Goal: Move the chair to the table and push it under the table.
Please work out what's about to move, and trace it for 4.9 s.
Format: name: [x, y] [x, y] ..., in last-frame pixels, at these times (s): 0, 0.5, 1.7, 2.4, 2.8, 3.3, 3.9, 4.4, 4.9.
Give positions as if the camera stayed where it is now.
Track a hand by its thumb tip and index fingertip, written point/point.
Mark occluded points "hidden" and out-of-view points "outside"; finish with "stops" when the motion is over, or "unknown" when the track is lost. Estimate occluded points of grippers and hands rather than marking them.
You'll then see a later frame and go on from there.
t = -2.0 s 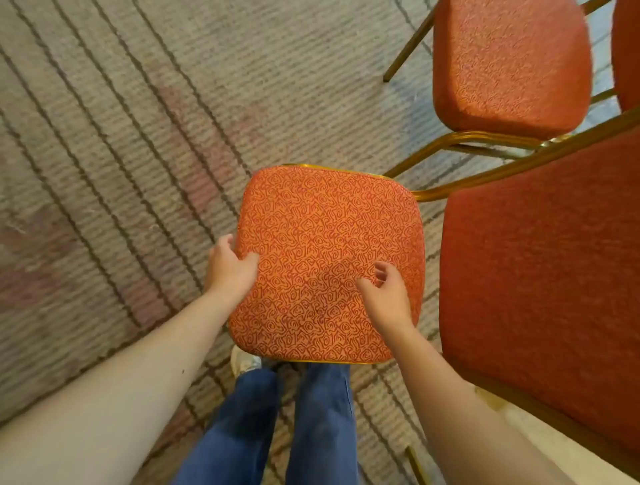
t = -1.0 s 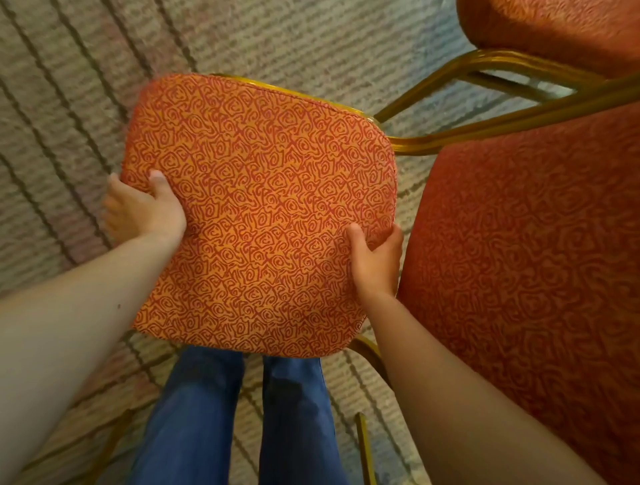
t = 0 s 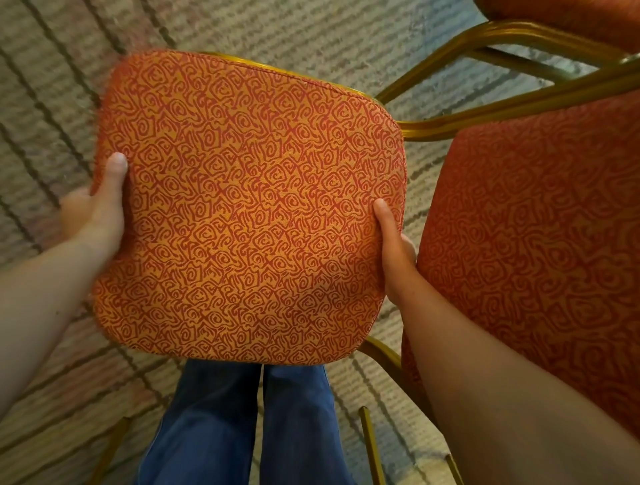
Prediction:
orange banquet chair with gold frame: [292, 215] [294, 224] [327, 255] [253, 101] hidden hidden hidden hidden hidden

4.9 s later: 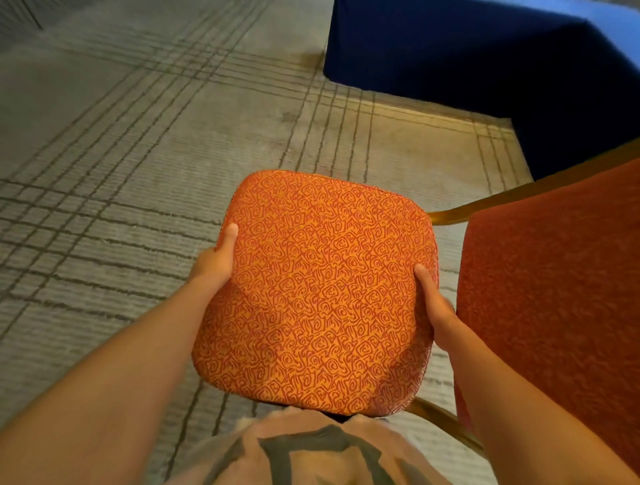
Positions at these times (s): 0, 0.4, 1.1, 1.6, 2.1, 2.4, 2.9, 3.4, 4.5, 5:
orange banquet chair with gold frame: [350, 294] [330, 183] [278, 69] [277, 28] [258, 1] outside outside outside outside outside
left hand: [234, 225]/[225, 256] [234, 134]/[226, 170] [203, 27]/[199, 61] outside/[214, 26] outside/[207, 3] outside outside outside outside outside
right hand: [414, 258]/[404, 278] [378, 151]/[375, 189] [311, 46]/[314, 73] [302, 4]/[308, 40] outside/[283, 13] outside outside outside outside outside

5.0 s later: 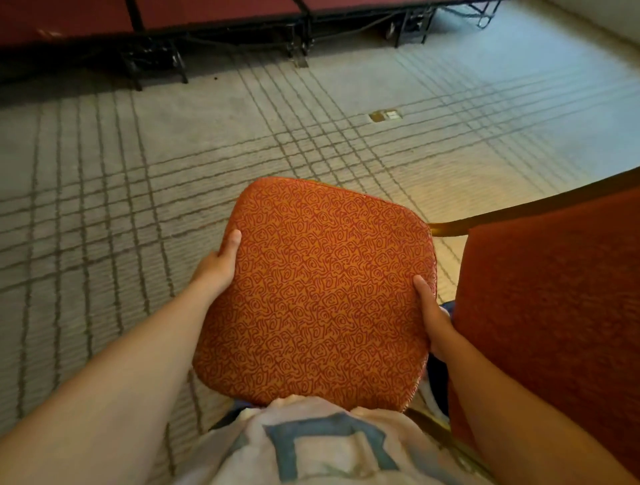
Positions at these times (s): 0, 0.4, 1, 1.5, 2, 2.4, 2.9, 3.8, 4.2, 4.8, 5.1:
orange banquet chair with gold frame: [350, 298] [379, 221] [440, 158] [476, 120] [532, 116] [573, 128] [585, 120] [529, 113] [524, 133] [499, 170] [483, 187]
left hand: [237, 231]/[228, 257] [304, 126]/[290, 155] [398, 68]/[379, 95] [473, 38]/[452, 61] [559, 49]/[532, 75] [624, 74]/[592, 94] outside/[639, 127] [638, 122]/[604, 146] [623, 146]/[596, 168] [558, 201]/[554, 209] [531, 221]/[529, 226]
right hand: [414, 271]/[407, 292] [441, 199]/[429, 226] [492, 137]/[476, 169] [519, 102]/[497, 138] [572, 100]/[542, 146] [608, 119]/[568, 163] [602, 99]/[562, 140] [520, 81]/[485, 113] [509, 101]/[483, 124] [486, 141]/[473, 153] [470, 162]/[464, 169]

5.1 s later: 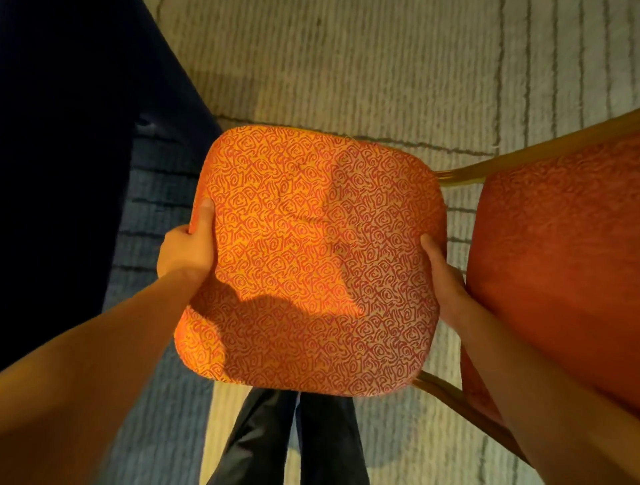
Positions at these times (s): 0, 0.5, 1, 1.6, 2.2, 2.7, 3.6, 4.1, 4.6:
orange banquet chair with gold frame: [348, 263] [334, 254] [332, 251] [346, 258] [346, 258] [346, 258] [346, 258] [346, 258] [350, 253]
left hand: [206, 200]/[213, 241] [220, 206]/[219, 238] [220, 205]/[215, 231] [236, 213]/[237, 242] [334, 258]/[308, 259] [608, 331]/[497, 306] outside [631, 344]/[634, 363] [530, 345]/[501, 368]
right hand: [416, 235]/[410, 255] [391, 235]/[388, 248] [388, 237]/[388, 253] [375, 258]/[389, 264] [511, 321]/[505, 335] outside outside outside/[597, 185] [548, 200]/[515, 175]

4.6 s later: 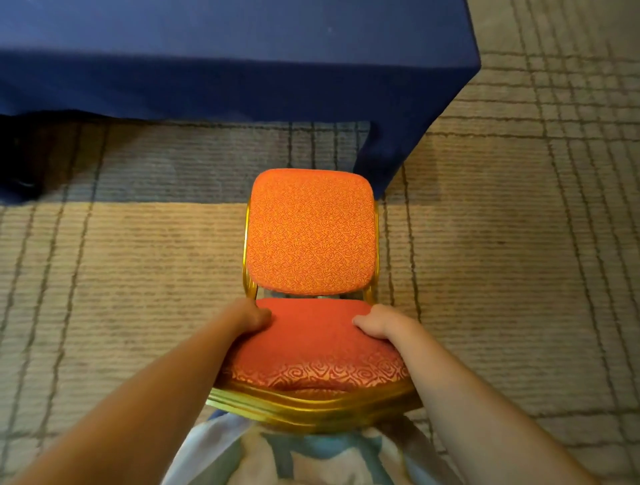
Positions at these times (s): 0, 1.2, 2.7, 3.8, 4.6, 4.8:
orange banquet chair with gold frame: [313, 255] [298, 241] [306, 137] [324, 107] stops
left hand: [270, 313]/[253, 312] [235, 292]/[213, 310] [262, 92]/[239, 115] [338, 6]/outside outside outside
right hand: [353, 314]/[370, 312] [342, 292]/[367, 308] [345, 88]/[364, 107] [381, 48]/[396, 40] outside outside

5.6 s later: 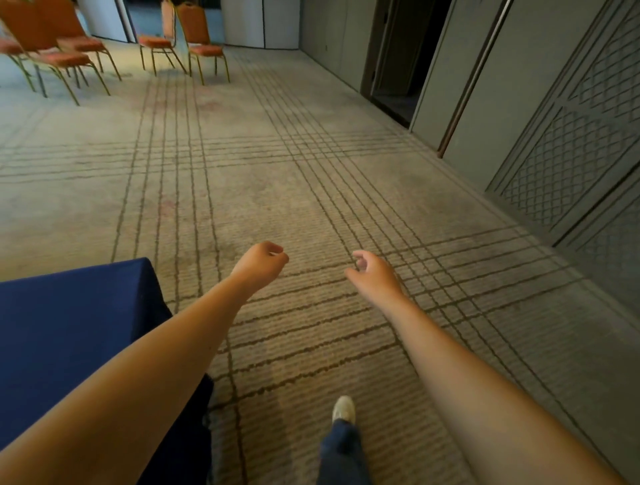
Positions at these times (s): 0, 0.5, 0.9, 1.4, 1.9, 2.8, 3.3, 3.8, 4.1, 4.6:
left hand: [287, 254]/[281, 250] [286, 133]/[280, 134] [257, 100]/[251, 102] [245, 74]/[242, 78] [244, 50]/[241, 54] [240, 19]/[238, 21] [240, 13]/[238, 14] [238, 7]/[236, 9] stops
right hand: [346, 268]/[351, 254] [320, 146]/[323, 139] [287, 107]/[290, 101] [267, 81]/[271, 79] [263, 53]/[267, 52] [255, 21]/[258, 19] [254, 14]/[255, 12] [250, 8]/[252, 6] [250, 8]/[252, 8] [247, 3]/[248, 2]

